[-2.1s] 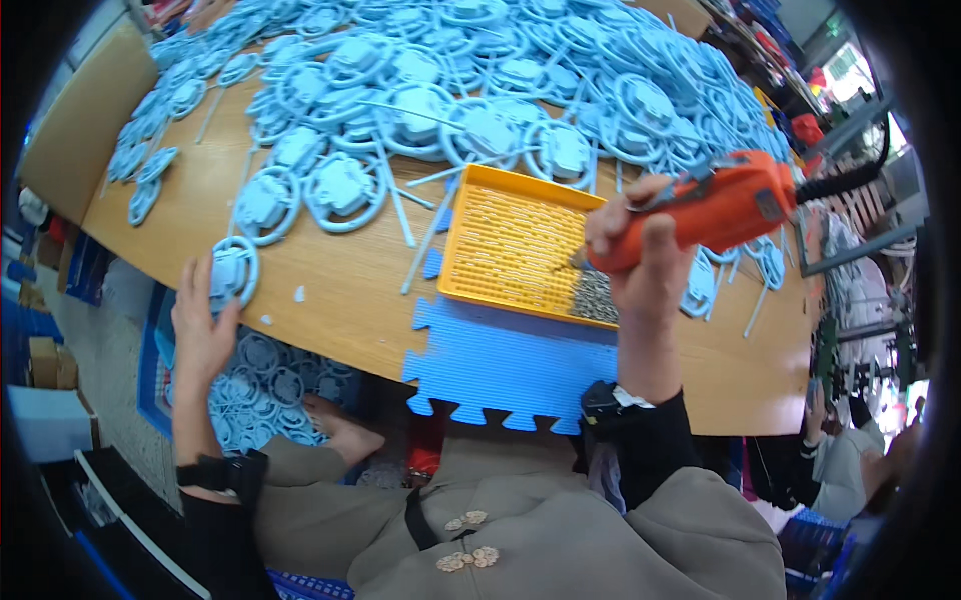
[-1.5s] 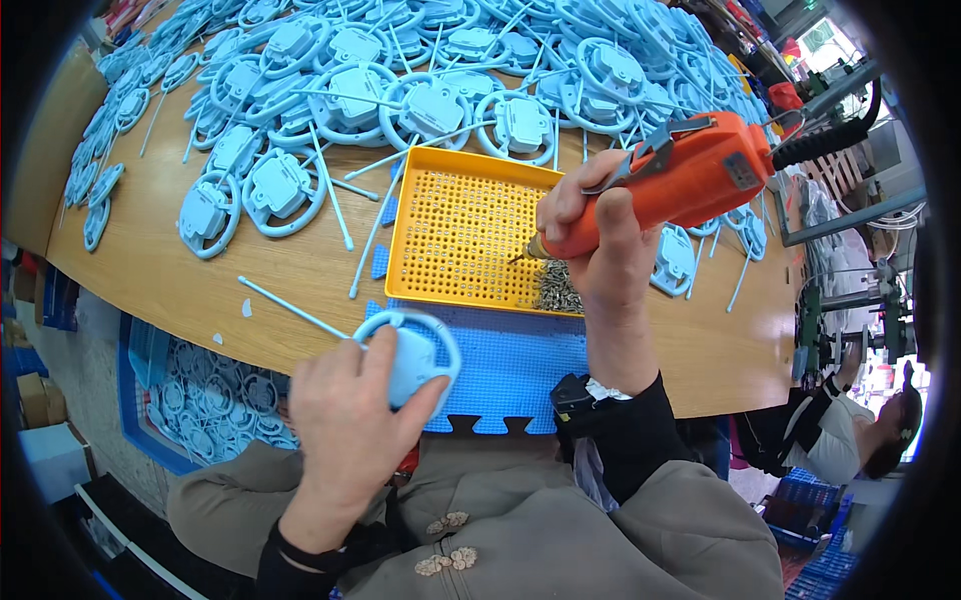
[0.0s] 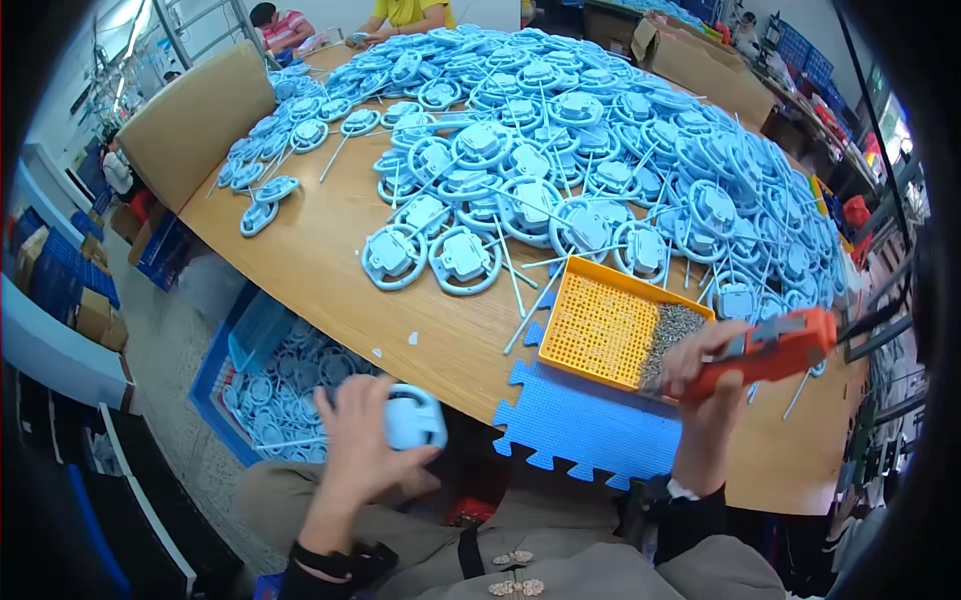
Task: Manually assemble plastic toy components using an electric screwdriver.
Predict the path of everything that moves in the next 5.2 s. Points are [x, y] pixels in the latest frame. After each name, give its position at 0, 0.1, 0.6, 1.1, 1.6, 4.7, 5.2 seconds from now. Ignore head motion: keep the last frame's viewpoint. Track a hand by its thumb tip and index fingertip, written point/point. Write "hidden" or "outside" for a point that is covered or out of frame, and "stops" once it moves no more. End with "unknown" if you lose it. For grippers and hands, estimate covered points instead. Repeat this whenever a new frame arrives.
orange electric screwdriver: [754, 357] [746, 327] [731, 301] [719, 295] [744, 303] [730, 335] [730, 335]
light blue toy steering wheel: [464, 259] [464, 259] [489, 304] [570, 406] [572, 410] hidden hidden
left hand: [436, 451]/[402, 379] [417, 402]/[392, 327] [482, 320]/[483, 275] [544, 453]/[559, 402] [569, 437]/[559, 385] unknown
right hand: [728, 382]/[705, 337] [723, 343]/[708, 309] [700, 302]/[687, 283] [683, 291]/[677, 285] [721, 302]/[703, 282] unknown

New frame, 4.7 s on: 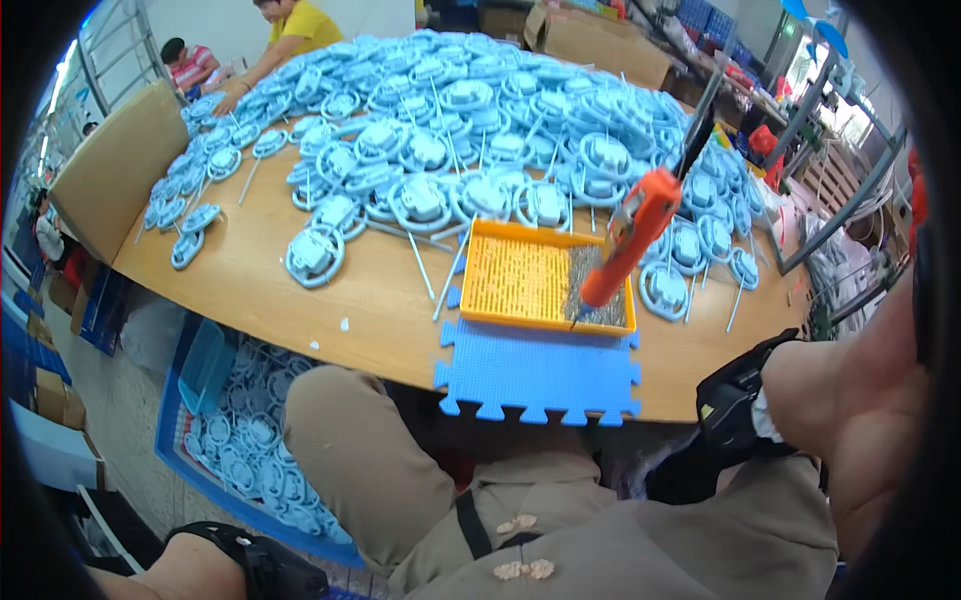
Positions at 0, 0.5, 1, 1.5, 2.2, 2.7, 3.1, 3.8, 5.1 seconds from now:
pair of light blue toy steering wheels: [194, 234] [194, 234] [194, 234] [203, 224] [216, 240] stops
light blue toy steering wheel: [270, 144] [270, 144] [270, 144] [270, 144] [270, 144] [334, 135] hidden hidden hidden
light blue toy steering wheel: hidden hidden hidden hidden [275, 142] [282, 141] [282, 141] [393, 147] [423, 145]

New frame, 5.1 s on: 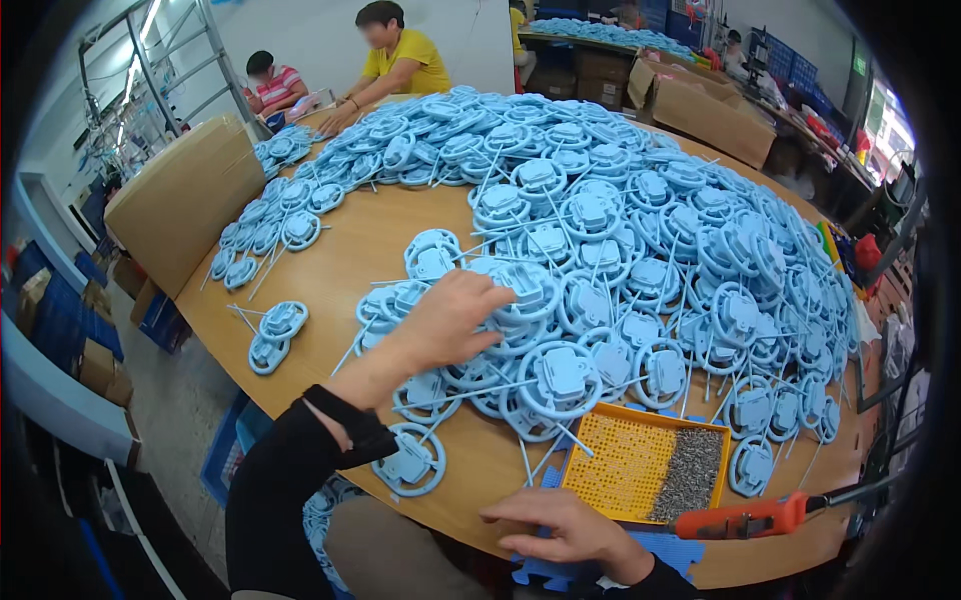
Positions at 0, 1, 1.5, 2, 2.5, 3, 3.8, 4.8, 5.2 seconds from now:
orange electric screwdriver: [742, 519] [742, 519] [742, 519] [742, 519] [742, 519] [742, 519] [771, 488] [724, 471] [741, 495]
pair of light blue toy steering wheels: [276, 336] [276, 336] [288, 335] [280, 362] [280, 360] [278, 367] stops
light blue toy steering wheel: hidden [267, 307] [279, 276] [279, 276] [279, 276] [279, 276] hidden hidden hidden
light blue toy steering wheel: hidden hidden [521, 284] [388, 259] [284, 302] [284, 302] [284, 302] [284, 302] hidden
left hand: [485, 314]/[490, 289] [271, 313]/[254, 302] [313, 327]/[286, 308] [316, 355]/[278, 330] [313, 346]/[273, 331] [397, 407]/[387, 368] [663, 479]/[659, 473] [557, 570]/[556, 520] [540, 526]/[518, 498]
right hand: [503, 543]/[486, 514] [495, 547]/[479, 514] [508, 317]/[515, 263] [366, 285]/[394, 245] [291, 346]/[308, 293] [750, 554]/[802, 479] [719, 480]/[754, 406] [666, 466]/[670, 436] [703, 480]/[701, 446]

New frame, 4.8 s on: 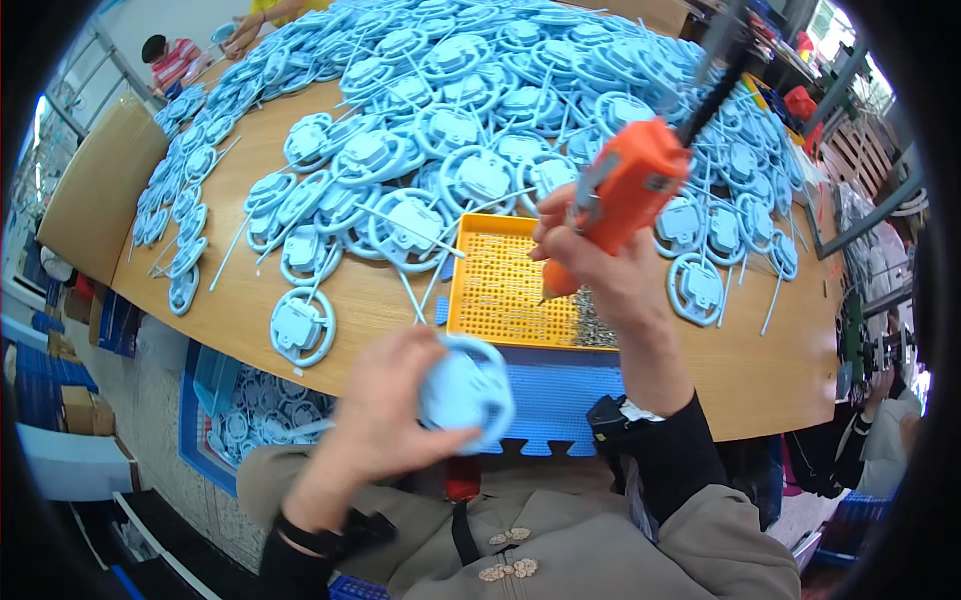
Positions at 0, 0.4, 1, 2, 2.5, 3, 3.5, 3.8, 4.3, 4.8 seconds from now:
orange electric screwdriver: [613, 207] [631, 229] [635, 249] [553, 432] [580, 408] [646, 359] [643, 251] [633, 247] [590, 394] [623, 416]
light blue toy steering wheel: [302, 325] [302, 325] [302, 325] [302, 325] [302, 325] [302, 325] [297, 330] [384, 412] [500, 388] [501, 387]
light blue toy steering wheel: [463, 393] [497, 403] [497, 403] [502, 399] [505, 399] [414, 438] hidden hidden hidden hidden
left hand: [469, 416]/[445, 343] [443, 366]/[407, 331] [416, 332]/[405, 307] [526, 427]/[495, 376] [525, 428]/[501, 378] [423, 464]/[399, 402] [287, 357]/[282, 303] [379, 432]/[358, 390] [520, 418]/[493, 370] [525, 410]/[490, 372]
right hand: [548, 238]/[547, 206] [596, 239]/[591, 212] [643, 257]/[605, 234] [613, 460]/[577, 361] [568, 443]/[551, 369] [661, 360]/[605, 298] [609, 263]/[590, 241] [605, 262]/[589, 243] [662, 382]/[599, 318] [550, 480]/[551, 392]

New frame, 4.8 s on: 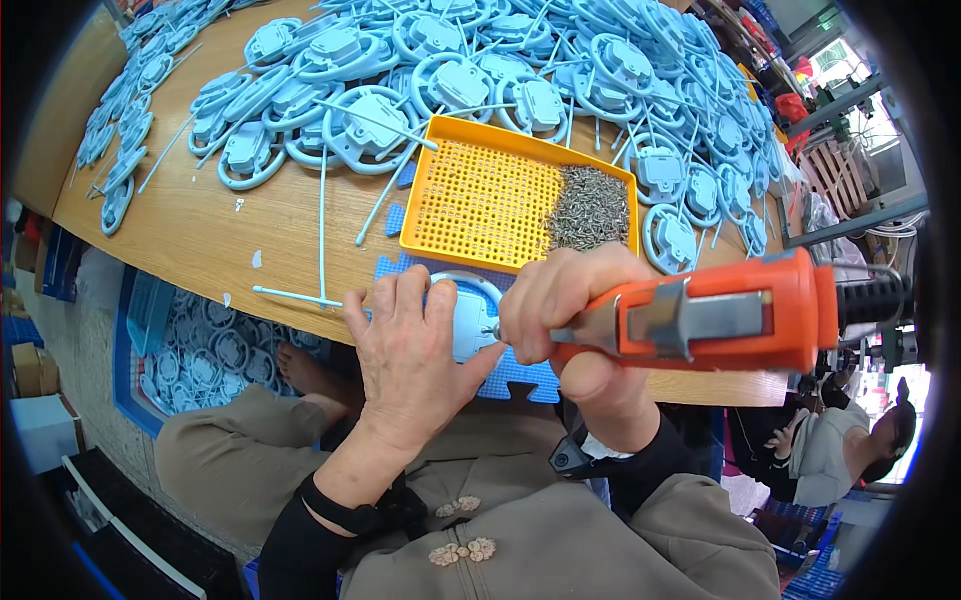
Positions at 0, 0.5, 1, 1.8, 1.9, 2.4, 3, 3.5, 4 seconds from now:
orange electric screwdriver: [691, 318] [727, 261] [709, 199] [675, 184] [672, 184] [667, 174] [672, 259] [649, 214] [687, 189]
light blue toy steering wheel: [459, 318] [340, 357] hidden hidden hidden hidden hidden hidden hidden
light blue toy steering wheel: hidden [298, 11] [318, 31] [492, 303] [489, 305] [485, 288] [460, 323] [432, 333] hidden
left hand: [485, 347]/[450, 297] [374, 379]/[337, 321] [357, 84]/[317, 38] [458, 403]/[463, 311] [457, 399]/[461, 309] [466, 361]/[439, 283] [477, 352]/[450, 288] [459, 353]/[435, 286] [253, 146]/[249, 99]
right hand: [553, 423]/[546, 309] [695, 328]/[621, 253] [687, 235]/[641, 181] [617, 204]/[587, 174] [613, 205]/[586, 175] [600, 191]/[581, 170] [584, 327]/[551, 255] [548, 285]/[532, 234] [659, 227]/[612, 171]

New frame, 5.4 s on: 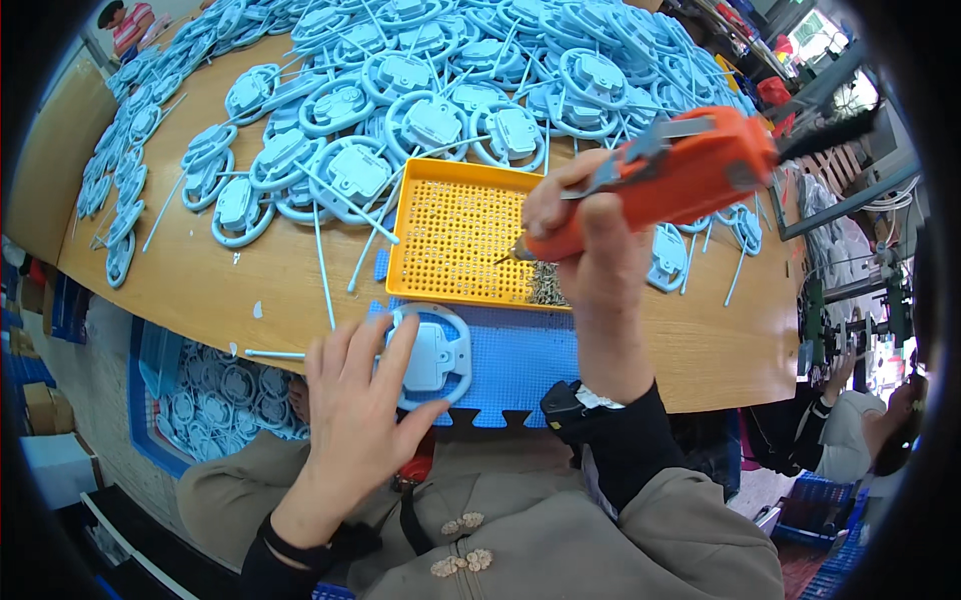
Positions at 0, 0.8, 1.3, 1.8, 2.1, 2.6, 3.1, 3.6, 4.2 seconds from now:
orange electric screwdriver: [653, 183] [586, 264] [665, 226] [661, 215] [665, 222] [645, 184] [623, 176] [633, 237] [583, 233]
light blue toy steering wheel: [423, 357] [432, 350] [266, 431] hidden hidden hidden hidden hidden hidden
light blue toy steering wheel: [252, 91] [252, 91] [252, 91] [250, 97] [274, 107] [244, 212] [404, 354] [449, 353] [451, 353]
left hand: [421, 396]/[408, 348] [458, 371]/[418, 318] [283, 391]/[237, 321] [269, 109]/[248, 79] [282, 121]/[271, 90] [232, 269]/[245, 162] [383, 404]/[407, 344] [445, 381]/[427, 324] [452, 380]/[431, 324]
right hand: [598, 198]/[564, 175] [459, 360]/[464, 288] [656, 283]/[596, 221] [638, 258]/[592, 216] [626, 286]/[589, 219] [595, 209]/[556, 176] [563, 189]/[550, 175] [586, 302]/[526, 225] [494, 311]/[480, 250]

